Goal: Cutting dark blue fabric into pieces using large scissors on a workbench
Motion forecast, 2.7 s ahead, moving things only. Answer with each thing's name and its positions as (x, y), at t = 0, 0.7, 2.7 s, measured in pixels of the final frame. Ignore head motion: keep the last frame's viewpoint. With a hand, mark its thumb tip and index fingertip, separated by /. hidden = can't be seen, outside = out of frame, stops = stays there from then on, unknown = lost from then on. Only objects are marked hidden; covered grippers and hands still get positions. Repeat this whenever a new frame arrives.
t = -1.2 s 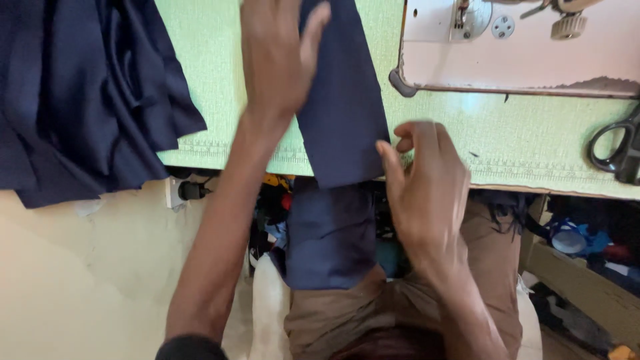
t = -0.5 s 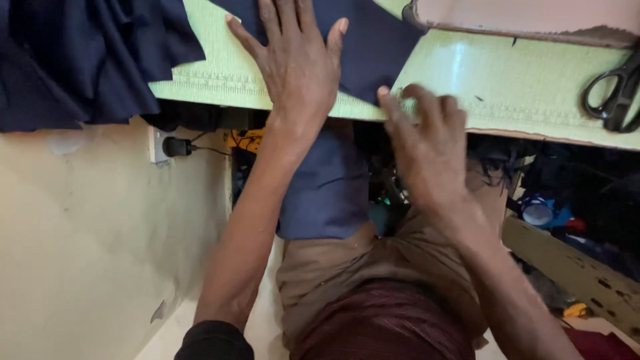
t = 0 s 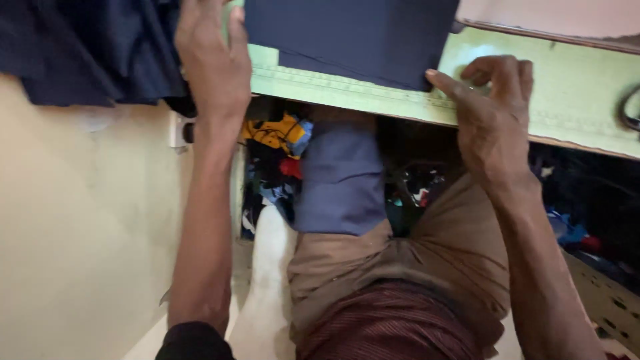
flat dark blue fabric piece: (345, 30) (350, 52) (372, 60)
left hand: (233, 11)/outside (274, 55)/(282, 53) (286, 63)/(295, 52)
right hand: (462, 83)/(433, 70) (451, 88)/(430, 79) (476, 83)/(447, 83)

